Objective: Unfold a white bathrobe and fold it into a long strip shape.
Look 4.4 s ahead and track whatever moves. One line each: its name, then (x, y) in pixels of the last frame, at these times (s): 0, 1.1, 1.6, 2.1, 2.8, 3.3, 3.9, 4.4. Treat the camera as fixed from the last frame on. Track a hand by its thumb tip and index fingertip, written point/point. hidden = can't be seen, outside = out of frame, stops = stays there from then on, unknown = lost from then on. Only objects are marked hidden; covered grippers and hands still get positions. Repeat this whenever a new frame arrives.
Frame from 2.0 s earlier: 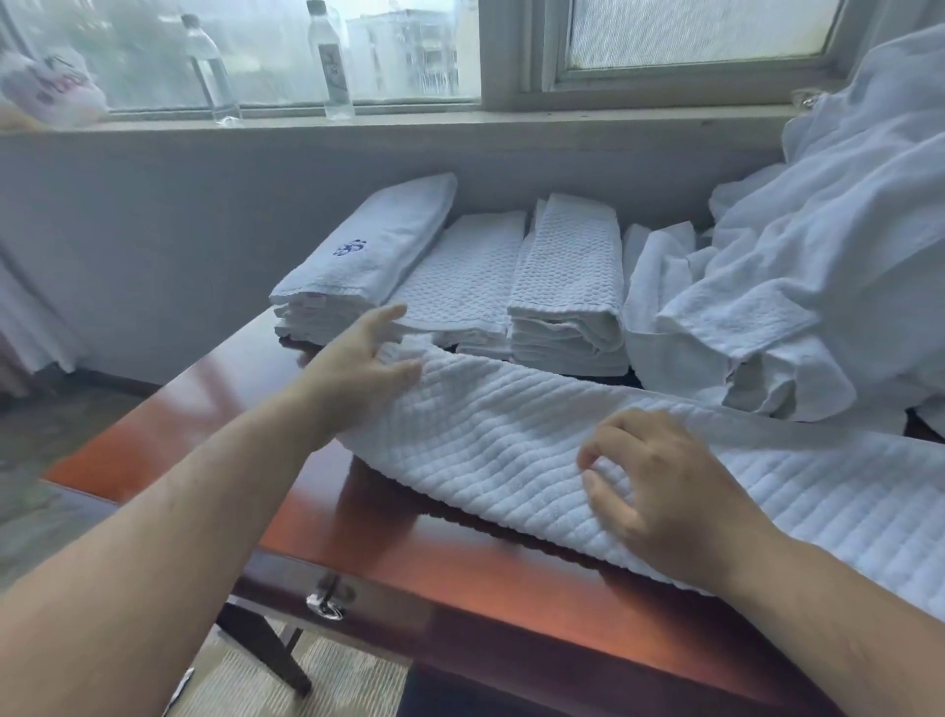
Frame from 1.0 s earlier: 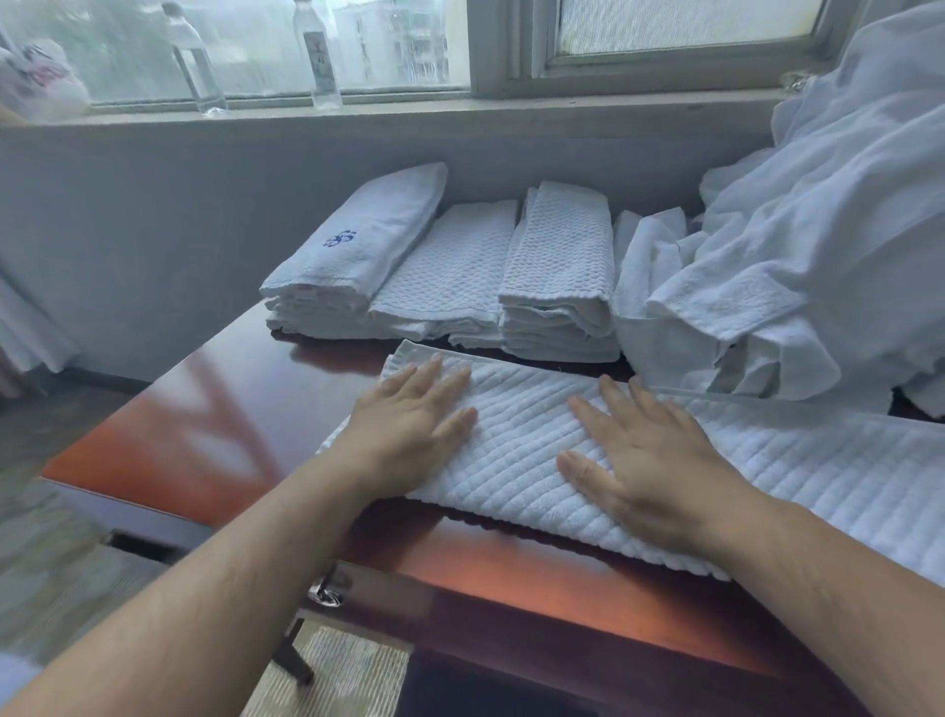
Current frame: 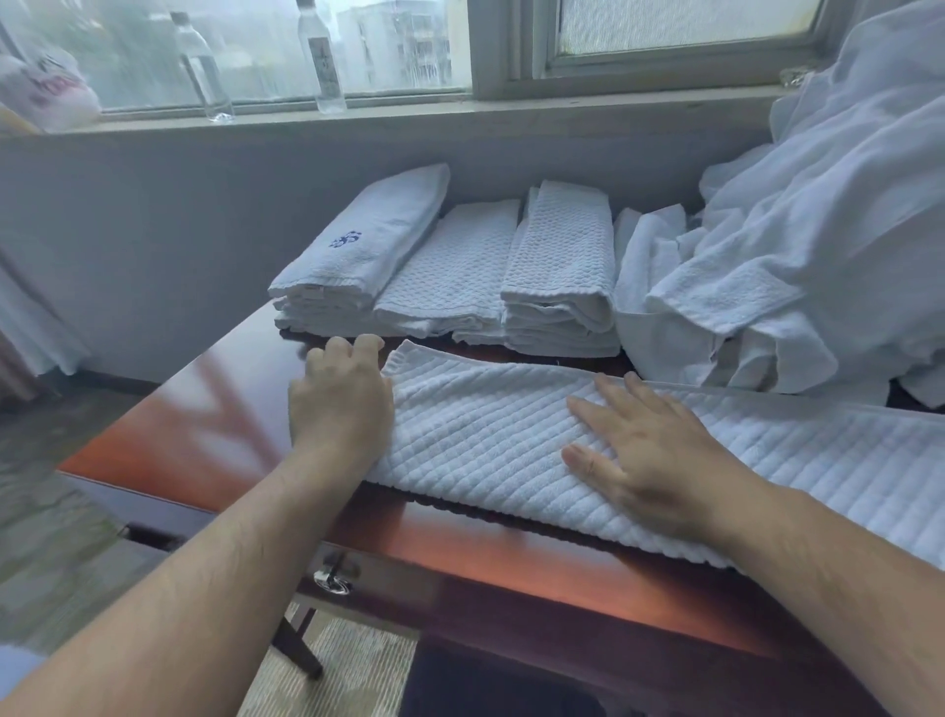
white quilted towel: (760, 473) (715, 470) (715, 470) (715, 470) (742, 466) (738, 469) (682, 430) (645, 404)
left hand: (383, 374)/(372, 343) (925, 509)/(873, 428) outside outside outside outside (675, 248)/(742, 353) (466, 358)/(467, 363)
right hand: (566, 443)/(566, 389) outside outside outside outside outside (789, 409)/(755, 388) (531, 445)/(530, 447)

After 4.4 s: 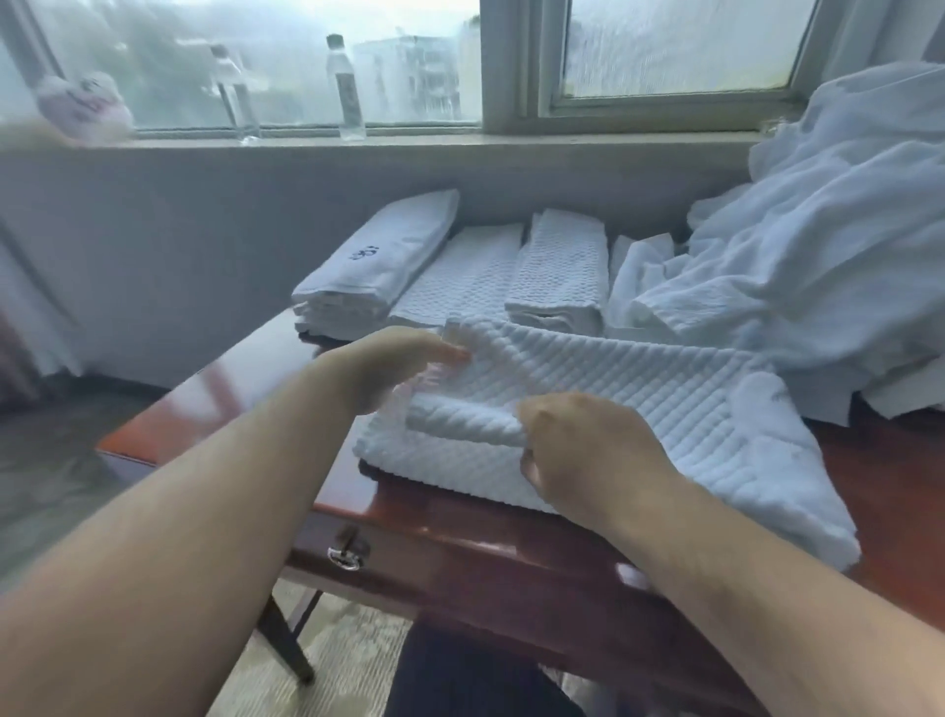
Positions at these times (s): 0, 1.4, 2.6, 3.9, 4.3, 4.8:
white quilted towel: (635, 414) (564, 460) (573, 454) (555, 343) (514, 309) (473, 228)
left hand: (474, 358)/(474, 363) (527, 392)/(508, 352) (529, 415)/(503, 369) (513, 332)/(519, 319) (467, 259)/(468, 264) (404, 205)/(419, 224)
right hand: (530, 433)/(529, 434) (595, 402)/(601, 366) (796, 478)/(716, 467) (612, 226)/(605, 199) (559, 177)/(558, 168) (511, 137)/(510, 130)

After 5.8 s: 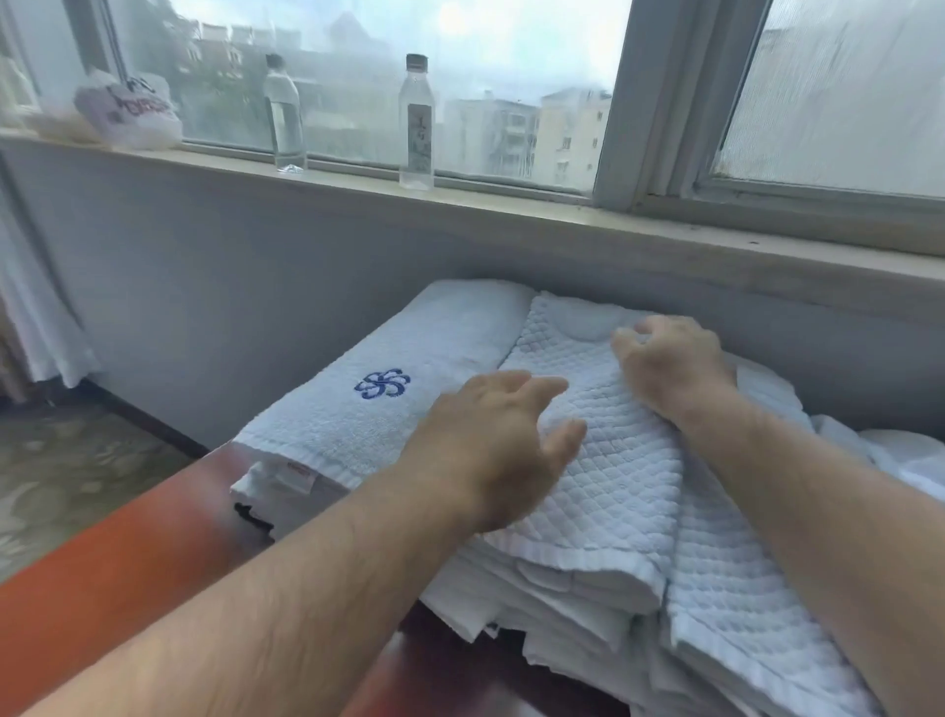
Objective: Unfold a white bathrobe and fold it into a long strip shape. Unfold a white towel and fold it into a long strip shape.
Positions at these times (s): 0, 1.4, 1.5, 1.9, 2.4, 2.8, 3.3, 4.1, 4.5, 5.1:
white quilted towel: (598, 444) (503, 336) stops
left hand: (574, 412)/(563, 365) outside/(783, 612) outside outside outside unknown
right hand: (624, 325)/(635, 322) outside outside outside outside unknown

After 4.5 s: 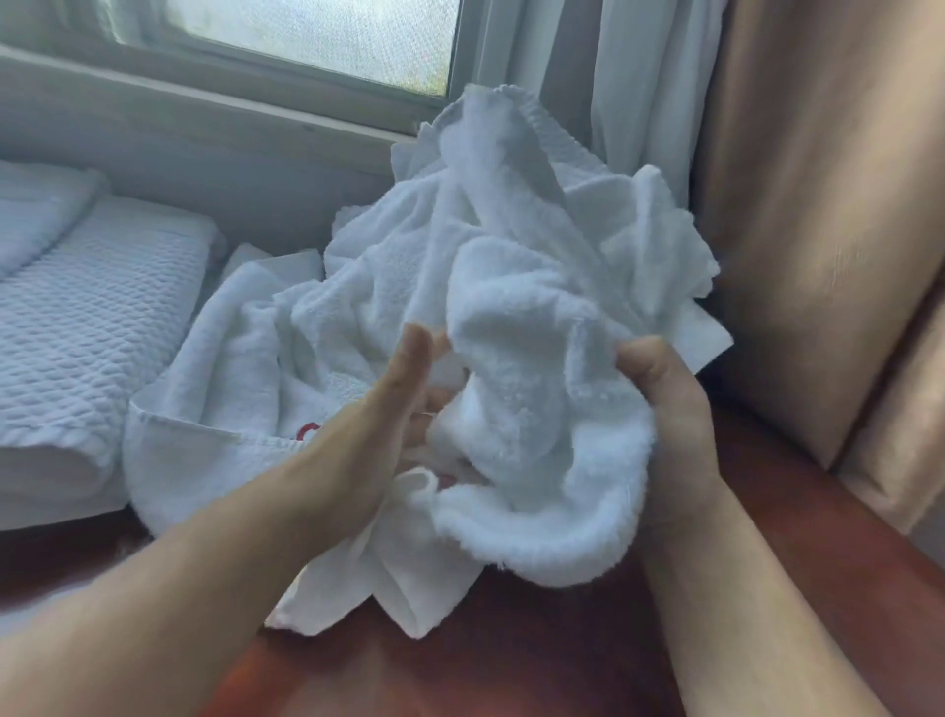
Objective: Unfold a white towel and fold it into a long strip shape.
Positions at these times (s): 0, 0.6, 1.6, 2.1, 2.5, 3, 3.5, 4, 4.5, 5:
white terry towel: (539, 399) (530, 389) hidden (368, 679) (465, 711) outside outside outside (311, 708) outside
left hand: (429, 332)/(504, 338) (501, 423)/(502, 425) unknown
right hand: (591, 348)/(583, 367) (536, 333)/(478, 382) unknown

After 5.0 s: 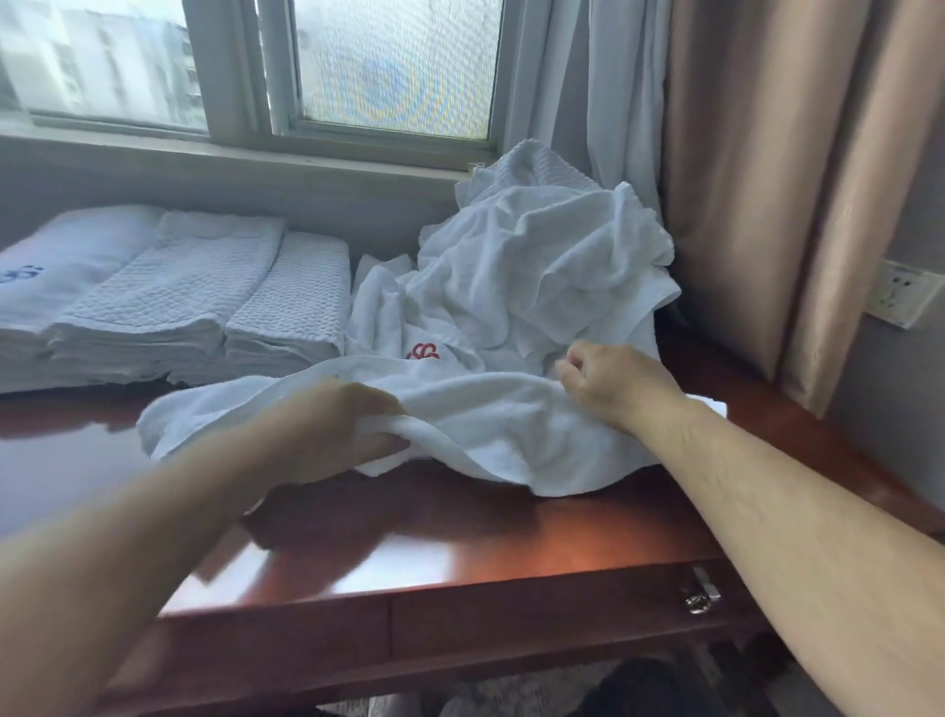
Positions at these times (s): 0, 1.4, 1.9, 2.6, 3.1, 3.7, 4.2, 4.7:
white terry towel: (472, 421) (496, 465) (504, 463) (482, 488) (483, 498) (503, 503) (503, 521) (500, 524)
left hand: (409, 438)/(406, 432) (192, 409)/(156, 433) (320, 407)/(315, 381) (259, 403)/(254, 433) (296, 416)/(297, 392) (504, 468)/(495, 412) (557, 445)/(556, 417) (550, 439)/(535, 434)
right hand: (566, 364)/(580, 385) (362, 429)/(367, 434) (385, 435)/(378, 449) (394, 419)/(389, 411) (418, 425)/(417, 422) (576, 408)/(614, 387) (643, 422)/(653, 430) (643, 401)/(653, 425)

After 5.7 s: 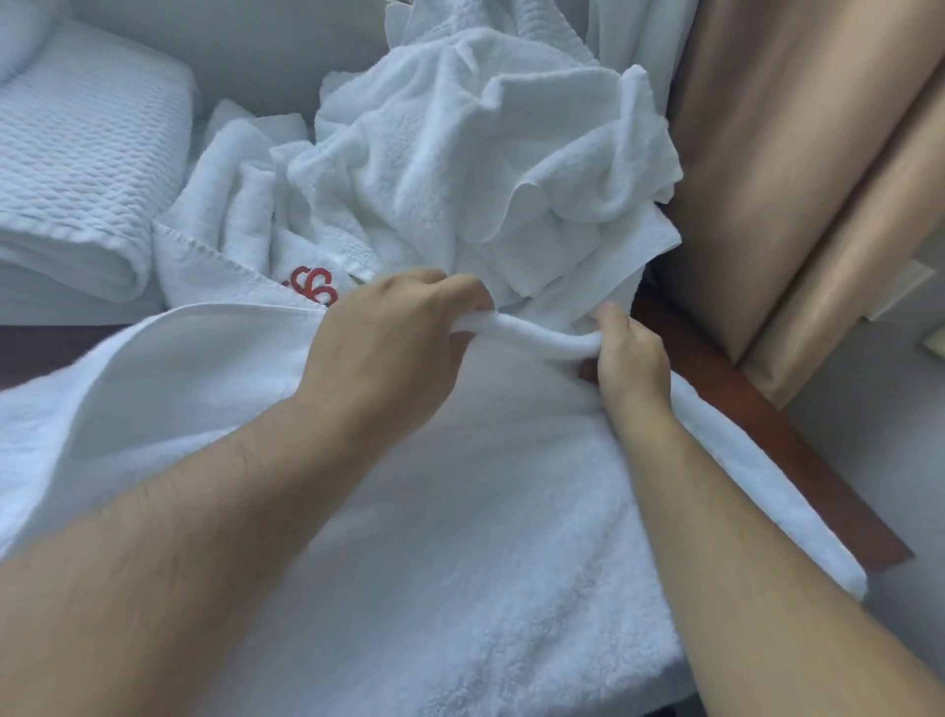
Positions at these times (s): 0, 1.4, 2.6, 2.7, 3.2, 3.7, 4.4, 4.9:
white terry towel: (428, 503) (455, 543) (473, 565) (475, 557) (481, 579) (479, 571) (436, 611) (335, 606)
left hand: (466, 316)/(484, 305) (516, 436)/(555, 427) (529, 455)/(532, 430) (518, 445)/(525, 427) (528, 521)/(544, 486) (551, 526)/(544, 486) (132, 542)/(92, 368) outside
right hand: (611, 302)/(586, 338) (760, 416)/(780, 410) (742, 434)/(714, 428) (779, 436)/(760, 440) (811, 482)/(816, 417) (650, 436)/(676, 412) (247, 447)/(288, 393) outside/(91, 549)

